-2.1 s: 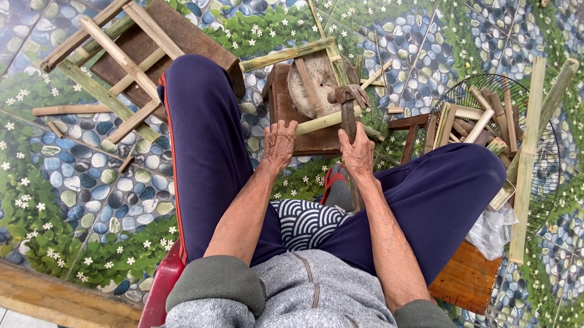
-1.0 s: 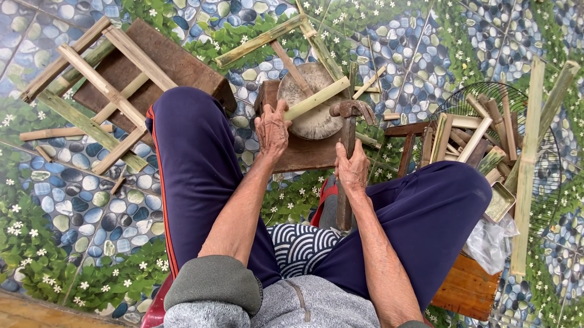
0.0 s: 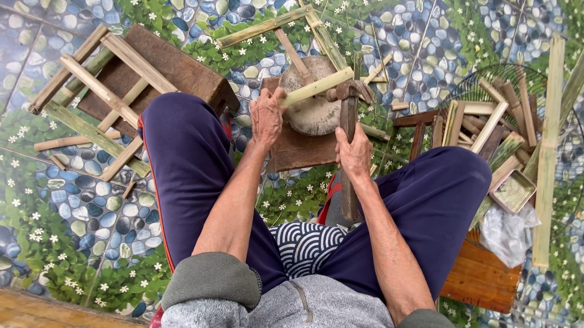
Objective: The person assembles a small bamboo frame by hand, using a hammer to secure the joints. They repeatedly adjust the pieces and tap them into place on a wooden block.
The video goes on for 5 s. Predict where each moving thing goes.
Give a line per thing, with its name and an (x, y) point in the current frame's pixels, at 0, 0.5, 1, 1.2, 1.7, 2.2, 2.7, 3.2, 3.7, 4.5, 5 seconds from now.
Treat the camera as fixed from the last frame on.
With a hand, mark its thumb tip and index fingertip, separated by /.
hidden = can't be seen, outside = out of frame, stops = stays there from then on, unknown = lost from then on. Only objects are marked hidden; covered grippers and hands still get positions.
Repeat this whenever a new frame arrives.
claw hammer with wooden handle: (349, 137) (348, 137) (340, 139) (336, 135) (341, 132) (350, 132) (340, 138) (338, 136) (342, 134) (356, 140) (355, 138)
small bamboo frame with crossbar: (294, 56) (295, 64) (296, 65) (294, 66) (293, 66) (292, 76) (294, 74) (290, 74) (291, 76) (303, 66) (301, 61)
left hand: (287, 108)/(284, 99) (292, 119)/(287, 112) (287, 121)/(284, 113) (288, 122)/(284, 113) (285, 122)/(283, 113) (297, 134)/(291, 124) (297, 130)/(300, 115) (299, 127)/(290, 122) (302, 128)/(287, 126) (297, 100)/(300, 81) (295, 91)/(297, 73)
right hand: (338, 129)/(340, 136) (338, 131)/(345, 124) (330, 133)/(338, 126) (324, 133)/(334, 123) (330, 130)/(339, 123) (343, 124)/(352, 120) (330, 135)/(337, 129) (327, 136)/(335, 128) (334, 131)/(339, 125) (351, 122)/(349, 126) (350, 123)/(349, 127)

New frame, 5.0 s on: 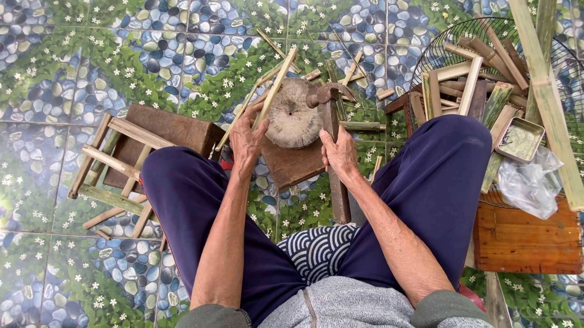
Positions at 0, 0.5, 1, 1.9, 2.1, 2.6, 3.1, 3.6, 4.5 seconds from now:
claw hammer with wooden handle: (333, 143) (330, 139) (313, 151) (305, 153) (308, 150) (309, 148) (308, 151) (313, 151) (305, 150)
small bamboo frame with crossbar: (263, 93) (268, 106) (260, 108) (258, 110) (259, 110) (258, 110) stops
left hand: (266, 120)/(263, 104) (288, 150)/(287, 131) (280, 156)/(276, 149) (273, 163)/(278, 144) (273, 161)/(282, 141) (271, 162)/(280, 143) stops
right hand: (323, 131)/(324, 134) (319, 133)/(323, 127) (313, 149)/(320, 143) (309, 146)/(313, 139) (313, 146)/(317, 140) (312, 145)/(320, 139) (311, 145)/(323, 135) (313, 143)/(324, 136) (307, 150)/(317, 142)

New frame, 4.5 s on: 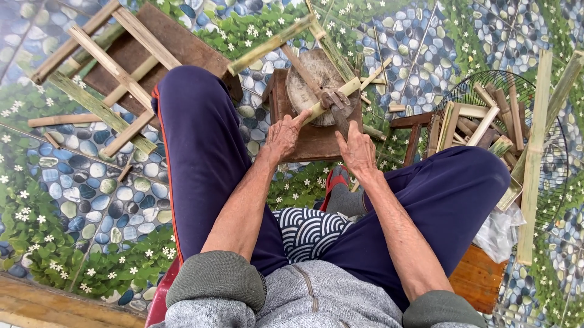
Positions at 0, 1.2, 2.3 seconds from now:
claw hammer with wooden handle: (347, 132) (342, 137) (347, 144)
small bamboo frame with crossbar: (301, 69) (377, 34) (396, 19)
left hand: (292, 129)/(309, 112) (331, 101)/(335, 92) (331, 50)/(329, 44)
right hand: (338, 133)/(348, 130) (324, 138)/(335, 116) (425, 80)/(417, 73)

